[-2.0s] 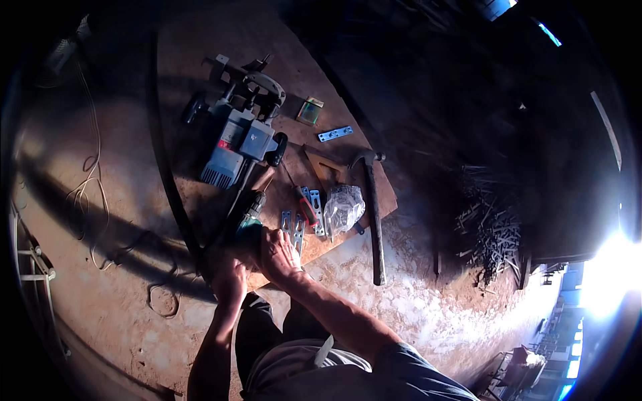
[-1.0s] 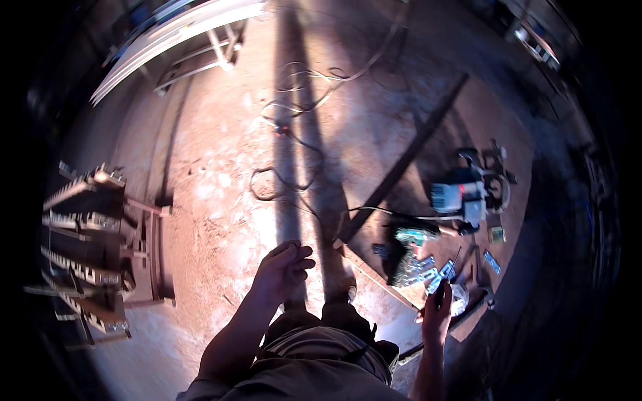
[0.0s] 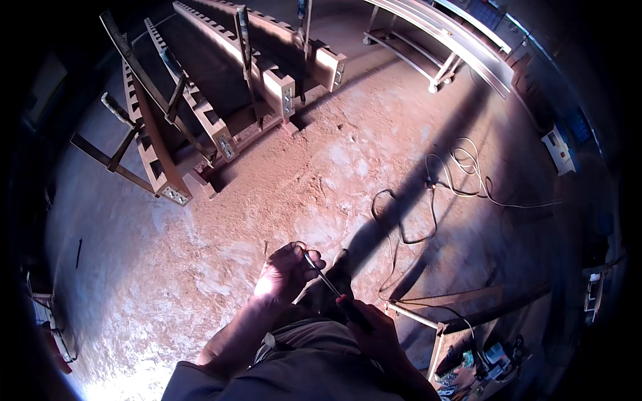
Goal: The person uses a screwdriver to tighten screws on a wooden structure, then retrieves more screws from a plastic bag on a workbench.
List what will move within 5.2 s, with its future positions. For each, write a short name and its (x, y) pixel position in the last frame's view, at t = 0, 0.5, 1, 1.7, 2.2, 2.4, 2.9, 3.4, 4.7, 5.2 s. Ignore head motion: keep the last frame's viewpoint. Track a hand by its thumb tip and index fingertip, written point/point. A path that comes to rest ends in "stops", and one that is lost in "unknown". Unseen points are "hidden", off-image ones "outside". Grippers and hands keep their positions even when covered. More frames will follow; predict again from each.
red and black screwdriver: (339, 296) (368, 205) (372, 161) (289, 187) (216, 228) (214, 230) (218, 241) (213, 236) (206, 236) (204, 240)
small metal screw: hidden hidden hidden (250, 166) (186, 200) (181, 199) (187, 209) (187, 203) (182, 202) (181, 203)
left hand: (298, 249)/(303, 253) (336, 158)/(342, 161) (347, 116)/(350, 116) (246, 166)/(250, 164) (184, 204)/(189, 201) (180, 201)/(185, 199) (186, 211)/(192, 209) stops
right hand: (349, 322)/(349, 298) (381, 225)/(383, 205) (387, 174)/(387, 164) (313, 198)/(305, 185) (226, 243)/(221, 231) (223, 248)/(219, 237) (229, 261)/(227, 250) (222, 261)/(224, 252) (218, 249)/(215, 250) (218, 250)/(209, 256)

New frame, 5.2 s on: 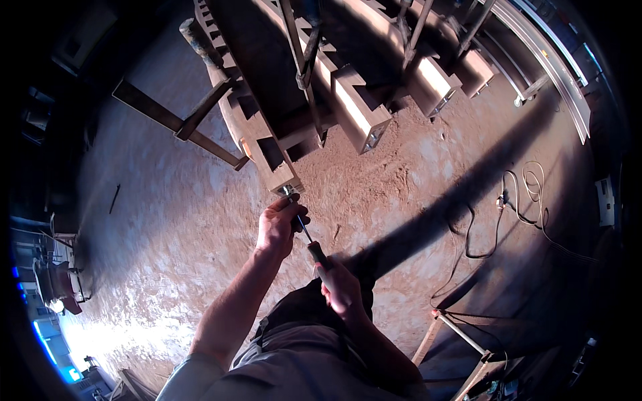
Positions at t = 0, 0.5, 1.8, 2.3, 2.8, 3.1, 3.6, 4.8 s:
left hand: (297, 202)/(300, 198) (301, 211)/(307, 210) (298, 208)/(305, 209) stops
right hand: (334, 263)/(317, 266) (322, 274)/(320, 263) (337, 263)/(319, 261) (324, 269)/(320, 260) (319, 270)/(323, 255) (335, 263)/(316, 266) (319, 267)/(324, 254) (320, 266)/(309, 256)

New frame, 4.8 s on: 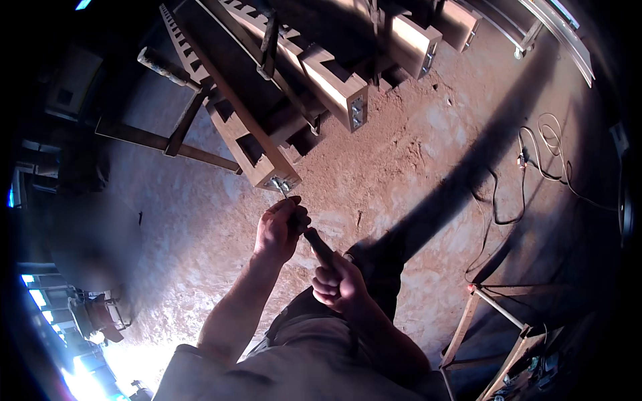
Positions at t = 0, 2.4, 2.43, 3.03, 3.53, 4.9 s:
red and black screwdriver: (309, 233) (304, 231) (304, 229) (307, 236) (304, 236) (377, 294)
left hand: (289, 202)/(298, 202) (279, 200)/(287, 201) (279, 198)/(287, 200) (287, 209)/(296, 211) (282, 207)/(291, 210) (272, 185)/(267, 187)
right hand: (324, 257)/(314, 247) (317, 253)/(315, 231) (316, 253)/(317, 228) (317, 255)/(318, 234) (311, 259)/(311, 233) (379, 311)/(379, 298)

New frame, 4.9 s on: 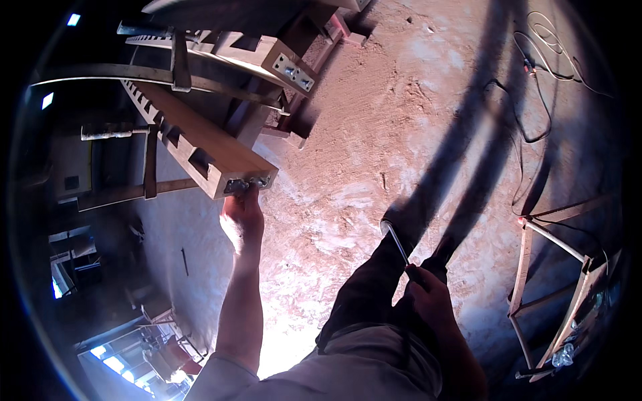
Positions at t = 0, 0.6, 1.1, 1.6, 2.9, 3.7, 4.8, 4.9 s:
red and black screwdriver: (409, 266) (477, 296) (522, 314) (530, 343) (517, 352) (544, 356) (470, 268) (453, 263)
small metal screw: hidden hidden hidden hidden hidden (585, 320) (412, 220) (390, 223)
left hand: (251, 185)/(250, 188) (229, 192)/(232, 183) (431, 247)/(430, 239) (570, 342)/(569, 343) (556, 336)/(557, 334) (588, 318)/(586, 317) (397, 214)/(410, 211) (370, 215)/(384, 213)
right hand: (414, 285)/(412, 270) (434, 312)/(436, 296) (524, 325)/(519, 312) (527, 352)/(523, 344) (514, 361)/(509, 354) (533, 369)/(540, 359) (486, 296)/(480, 268) (473, 291)/(462, 262)

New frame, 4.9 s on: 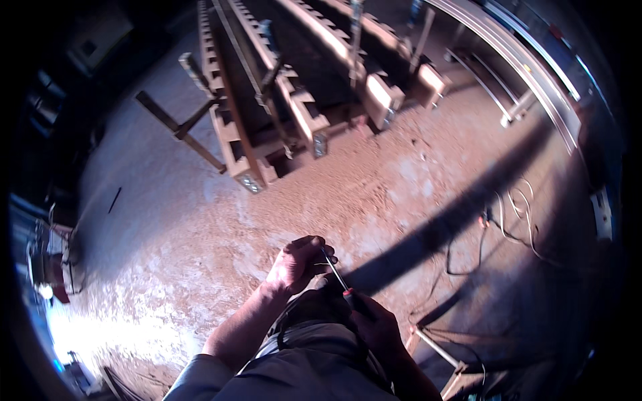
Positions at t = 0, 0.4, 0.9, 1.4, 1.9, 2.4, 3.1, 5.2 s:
red and black screwdriver: (347, 292) (304, 261) (275, 231) (268, 228) (272, 228) (270, 227) (264, 230) (264, 224)
small metal screw: (323, 251) (274, 219) (256, 188) (254, 188) stops
left hand: (315, 241)/(322, 244) (268, 214)/(275, 216) (252, 190)/(260, 189) (250, 187)/(259, 187) (252, 187)/(259, 186) (254, 190)/(258, 186) (255, 195)/(262, 189) (256, 198)/(263, 199)
right hand: (354, 315)/(353, 294) (314, 282)/(309, 265) (282, 253)/(280, 240) (280, 241)/(272, 243) (279, 255)/(284, 241) (282, 248)/(278, 243) (263, 262)/(272, 242) (267, 247)/(272, 240)

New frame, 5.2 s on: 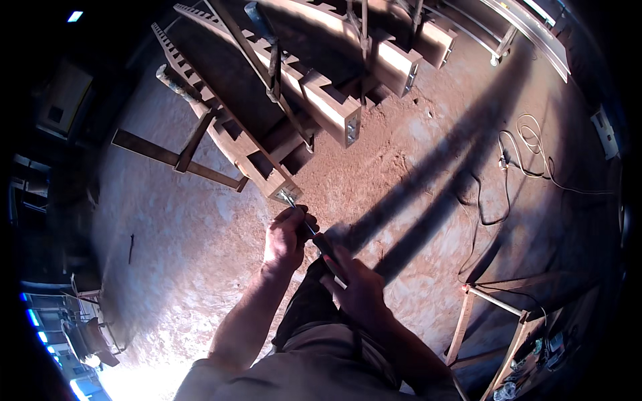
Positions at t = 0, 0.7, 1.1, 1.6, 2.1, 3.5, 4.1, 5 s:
right hand: (329, 261)/(330, 251) (332, 265)/(328, 252) (330, 263)/(333, 249) (330, 266)/(334, 246) (336, 259)/(333, 248) (335, 262)/(335, 243) (354, 251)/(328, 251) (346, 254)/(324, 257)

